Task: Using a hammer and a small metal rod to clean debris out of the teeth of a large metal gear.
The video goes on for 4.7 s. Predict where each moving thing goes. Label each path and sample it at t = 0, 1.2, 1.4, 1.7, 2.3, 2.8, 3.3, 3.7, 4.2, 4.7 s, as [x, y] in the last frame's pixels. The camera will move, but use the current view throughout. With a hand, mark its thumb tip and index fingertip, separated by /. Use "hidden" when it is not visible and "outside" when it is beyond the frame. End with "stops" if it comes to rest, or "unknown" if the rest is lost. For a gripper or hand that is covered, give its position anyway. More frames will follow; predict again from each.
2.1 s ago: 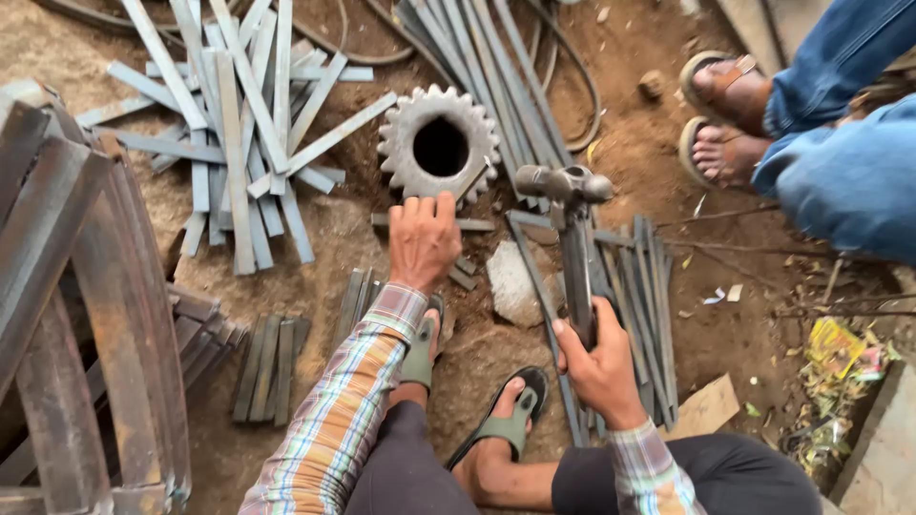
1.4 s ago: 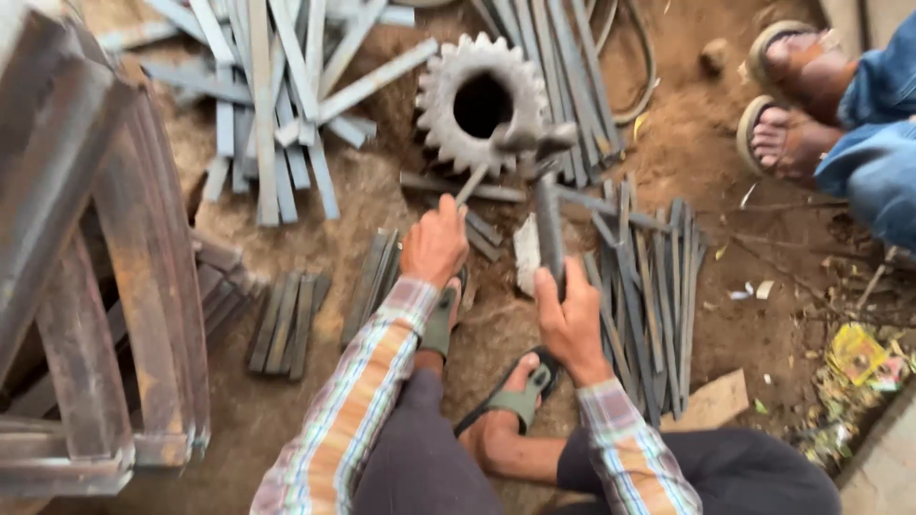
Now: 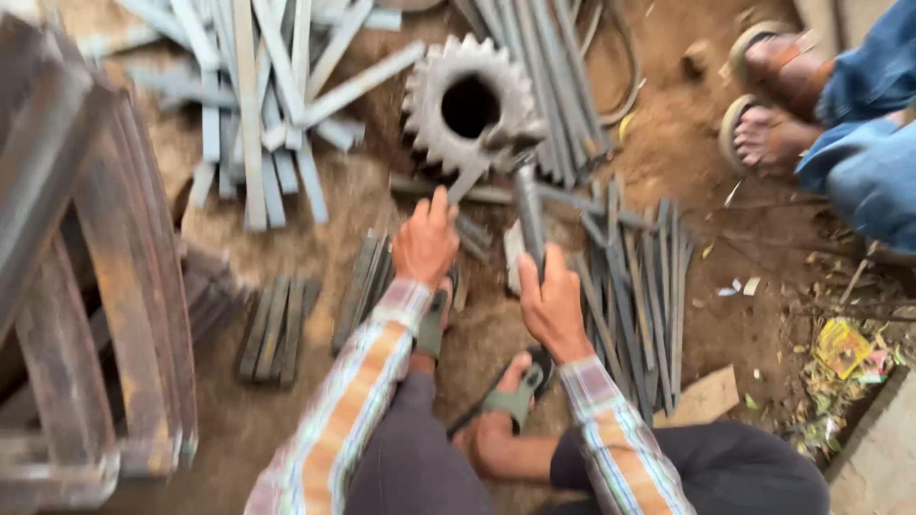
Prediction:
ball-peen hammer: [527, 205] [511, 273] [510, 264] [511, 266] [512, 194] [530, 204] [527, 204] [513, 209] [551, 241] [538, 265]
short flat metal strip: [467, 179] [459, 138] [475, 192] [446, 205] [456, 170] [450, 175] [463, 169] [455, 174] [450, 168] [429, 119]
left hand: [454, 211]/[441, 193] [468, 165]/[473, 148] [458, 170]/[466, 124] [458, 190]/[462, 174] [453, 184]/[453, 201] [437, 214]/[438, 202] [444, 203]/[437, 167] [445, 198]/[441, 167] [440, 206]/[438, 181] [427, 167]/[427, 172]
right hand: [522, 258]/[533, 255] [504, 287]/[505, 300] [502, 287]/[504, 299] [503, 284]/[503, 291] [504, 251]/[516, 251] [519, 261]/[527, 270] [520, 254]/[521, 258] [512, 257]/[522, 253] [564, 293]/[572, 266] [565, 308]/[559, 290]

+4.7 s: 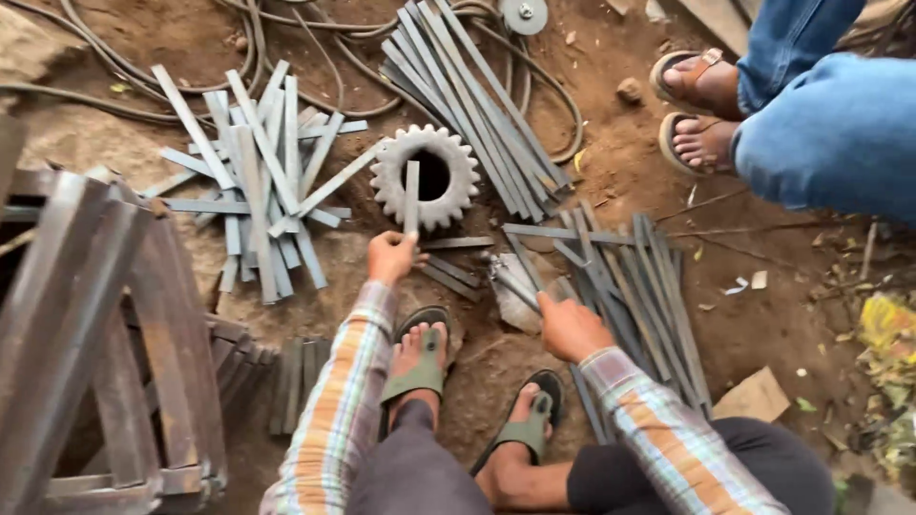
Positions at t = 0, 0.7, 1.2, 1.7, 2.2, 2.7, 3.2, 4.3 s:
ball-peen hammer: [521, 290] [520, 294] [516, 289] [531, 294] [495, 248] [415, 195] [416, 188] [500, 330]
short flat metal strip: [412, 202] [425, 178] [424, 172] [409, 184] [397, 176] [395, 203] [393, 209] [484, 277]
left hand: [419, 238]/[422, 243] [435, 205]/[443, 201] [420, 182]/[439, 174] [417, 217]/[434, 220] [403, 215]/[419, 232] [398, 232]/[415, 248] [397, 249]/[412, 267] [474, 313]/[482, 305]
right hand: [554, 320]/[548, 308] [545, 324]/[546, 307] [550, 316]/[541, 300] [555, 324]/[560, 306] [518, 322]/[520, 314] [435, 257]/[448, 251] [438, 236]/[452, 245] [498, 363]/[510, 360]

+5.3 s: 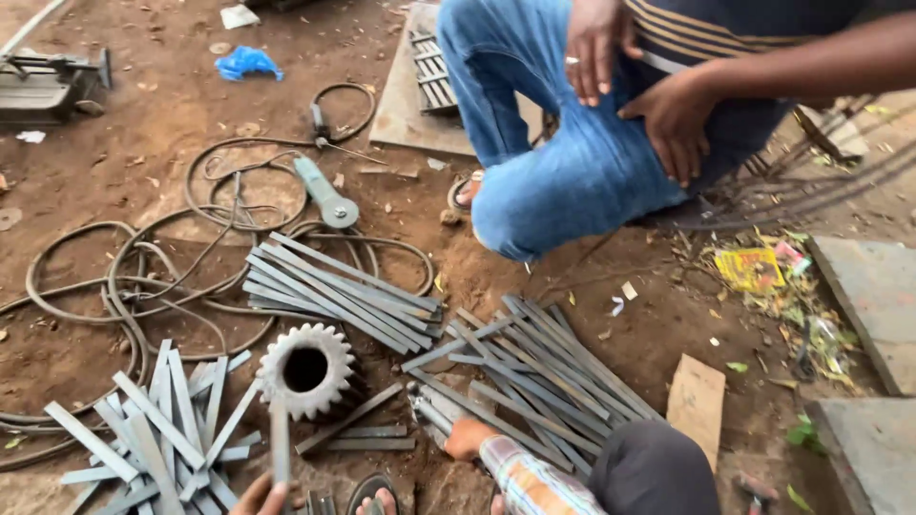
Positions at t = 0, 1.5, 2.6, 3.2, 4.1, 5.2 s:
ball-peen hammer: [435, 418] [430, 405] [271, 355] [300, 351] [417, 403] [292, 356]
short flat metal strip: [281, 443] [260, 368] [282, 377] [283, 392] [278, 378] [291, 389]
left hand: [289, 482]/[290, 471] [270, 385]/[282, 367] [300, 413]/[308, 427] [295, 429]/[298, 442] [299, 411]/[288, 410] [308, 420]/[316, 435]
right hand: [457, 454]/[465, 462] [442, 425]/[460, 430] [290, 396]/[304, 383] [316, 383]/[335, 377] [422, 431]/[437, 441] [312, 377]/[332, 367]

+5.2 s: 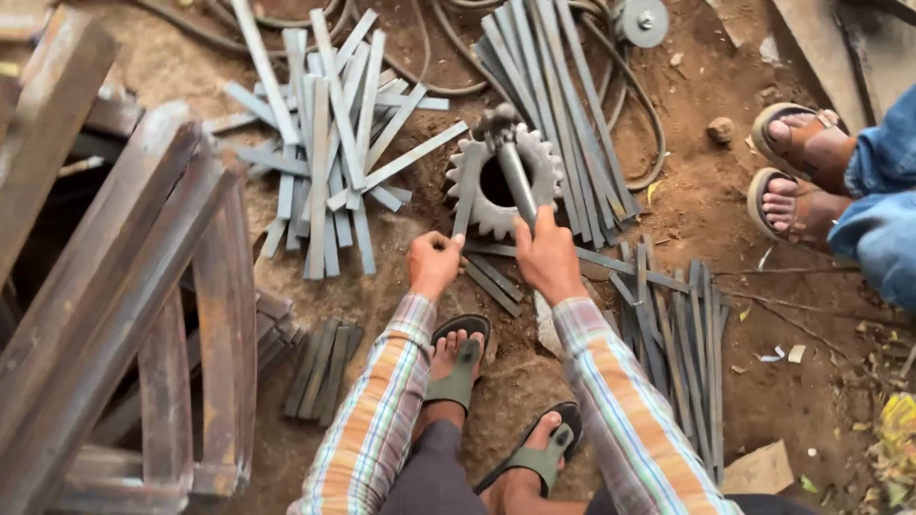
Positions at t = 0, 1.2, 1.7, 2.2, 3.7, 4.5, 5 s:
ball-peen hammer: [515, 179] [544, 323] [552, 325] [534, 218] [598, 372] [598, 349] [595, 349]
short flat metal strip: [467, 196] [494, 171] [491, 169] [469, 179] [445, 200] [442, 207] [440, 211]
left hand: [461, 238]/[457, 256] [484, 195]/[503, 192] [490, 203]/[498, 212] [459, 223]/[452, 231] [440, 240]/[439, 225] unknown
right hand: [520, 219]/[539, 223] [539, 351]/[552, 359] [542, 350]/[546, 365] [522, 274]/[533, 271] [602, 419]/[608, 401] [622, 379]/[621, 372] [623, 382]/[621, 377]

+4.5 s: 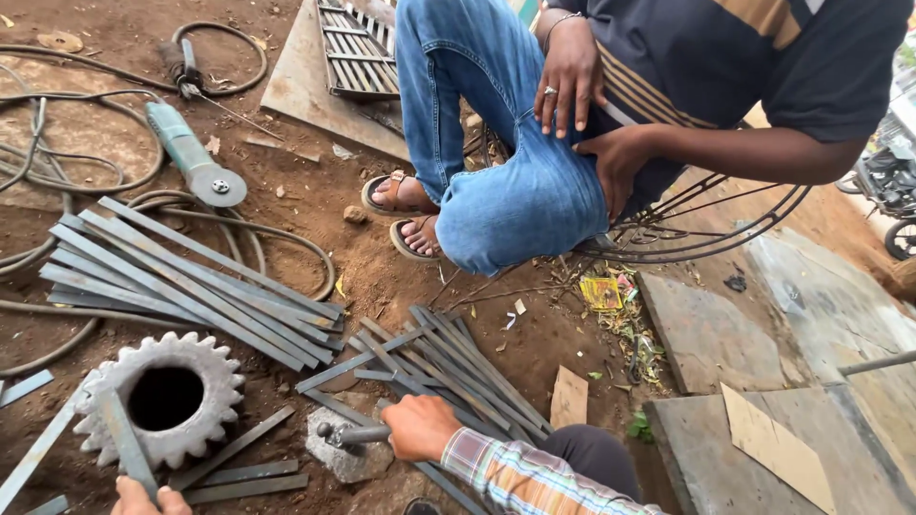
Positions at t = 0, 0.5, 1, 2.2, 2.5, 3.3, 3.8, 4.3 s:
ball-peen hammer: [364, 435] [364, 436] [358, 433] [354, 427] [371, 422] [150, 391] [138, 363] [245, 401]
short flat metal strip: [137, 440] [141, 444] [137, 433] [132, 406] [118, 399] [110, 425] [128, 391] [136, 413]
right hand: [397, 439]/[396, 432] [402, 439]/[401, 435] [398, 436]/[394, 431] [384, 433]/[390, 416] [408, 439]/[408, 418] [206, 430]/[216, 412] [185, 416]/[203, 407] [288, 453]/[292, 458]

